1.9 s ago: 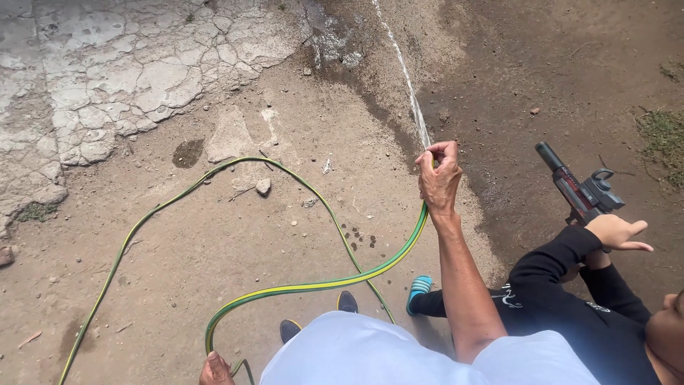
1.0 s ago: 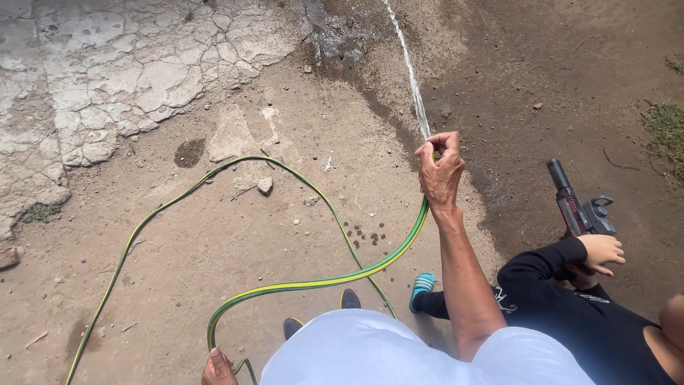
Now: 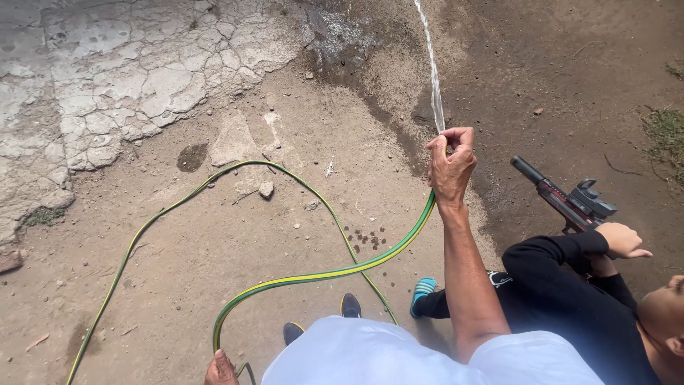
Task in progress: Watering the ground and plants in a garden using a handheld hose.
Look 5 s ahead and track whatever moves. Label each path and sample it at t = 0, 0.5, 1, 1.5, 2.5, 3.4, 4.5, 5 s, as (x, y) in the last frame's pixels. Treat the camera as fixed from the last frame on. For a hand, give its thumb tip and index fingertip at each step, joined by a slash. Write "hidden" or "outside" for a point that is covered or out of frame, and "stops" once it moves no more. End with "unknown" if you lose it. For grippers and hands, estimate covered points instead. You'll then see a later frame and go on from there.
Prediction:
green and yellow garden hose: (347, 271) (347, 268) (347, 284) (347, 298) (353, 299) (357, 293) (361, 303) (368, 294)
left hand: (214, 341)/(235, 366) (212, 334)/(230, 357) (241, 327)/(238, 340) (241, 337)/(239, 350) (246, 337)/(247, 349) (252, 329)/(252, 340) (254, 335)/(255, 343) (254, 327)/(257, 339)
right hand: (443, 137)/(441, 138) (444, 125)/(442, 126) (435, 147)/(433, 145) (428, 172)/(428, 169) (442, 178)/(442, 176) (448, 171)/(448, 169) (452, 186)/(453, 185) (483, 160)/(482, 161)

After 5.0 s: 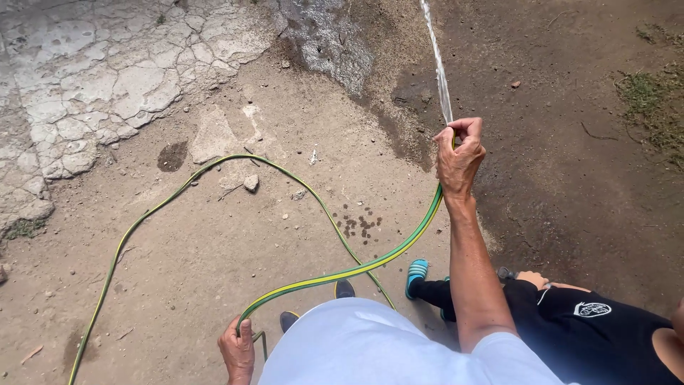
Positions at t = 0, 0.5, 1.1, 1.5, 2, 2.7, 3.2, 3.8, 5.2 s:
green and yellow garden hose: (355, 269) (355, 280) (355, 262) (354, 261) (358, 277) (358, 257) (363, 266) (375, 247) (378, 255)
left hand: (247, 313)/(252, 326) (251, 316)/(253, 327) (251, 309)/(254, 323) (250, 305)/(254, 314) (255, 309)/(256, 319) (255, 304)/(255, 318) (260, 305)/(258, 317) (269, 300)/(268, 309) (276, 301)/(275, 308)
right hand: (454, 127)/(453, 128) (446, 164)/(446, 164) (461, 113)/(460, 112) (453, 124)/(452, 125) (449, 167)/(451, 165) (458, 122)/(458, 122) (457, 150)/(457, 149) (476, 111)/(475, 113) (472, 136)/(473, 135)

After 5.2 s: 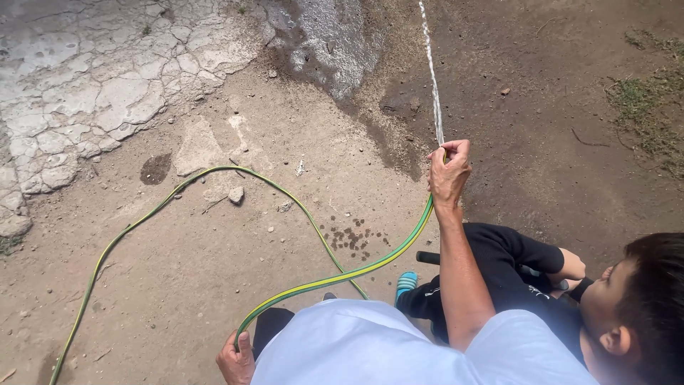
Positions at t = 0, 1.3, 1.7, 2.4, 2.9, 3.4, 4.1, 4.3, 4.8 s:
green and yellow garden hose: (349, 276) (358, 277) (358, 268) (356, 270) (360, 262) (357, 264) (363, 257) (361, 258) (359, 271)
left hand: (245, 326)/(246, 331) (253, 320)/(254, 327) (254, 316)/(252, 323) (253, 313)/(252, 320) (256, 309)/(254, 317) (254, 306)/(252, 316) (258, 308)/(253, 313) (256, 309)/(254, 316) (256, 311)/(258, 321)
right hand: (444, 150)/(444, 149) (450, 171)/(451, 167) (464, 141)/(464, 140) (450, 177)/(450, 174) (474, 137)/(474, 138) (454, 168)/(457, 167) (487, 132)/(487, 136) (477, 140)/(476, 142) (454, 178)/(455, 176)

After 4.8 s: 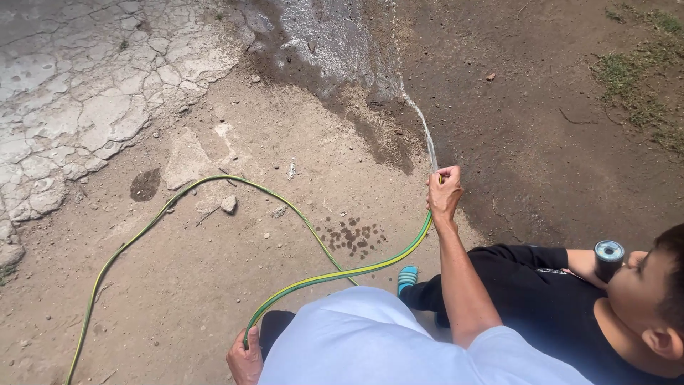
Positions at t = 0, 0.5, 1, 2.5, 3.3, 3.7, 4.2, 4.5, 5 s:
green and yellow garden hose: (353, 273) (353, 255) (348, 267) (347, 258) (352, 266) (348, 258) (349, 275) (352, 268) (353, 268)
right hand: (440, 171)/(441, 169) (456, 116)/(455, 118) (429, 171)/(430, 167) (447, 115)/(446, 117) (451, 155)/(450, 154) (454, 119)/(455, 123) (441, 185)/(442, 182) (462, 146)/(461, 147) (455, 168)/(454, 168)

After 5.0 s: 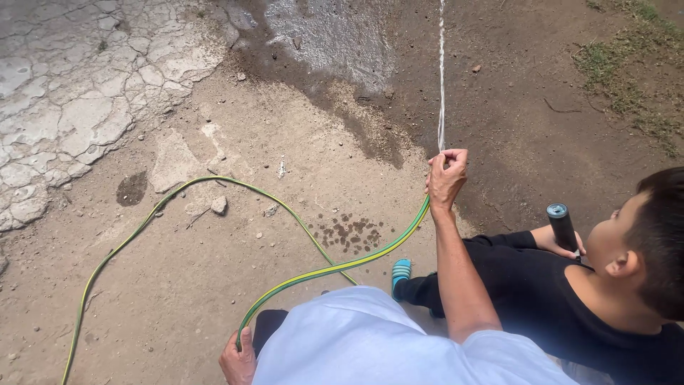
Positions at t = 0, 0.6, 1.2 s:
right hand: (442, 161)/(442, 161) (458, 130)/(459, 135) (446, 172)/(446, 172)

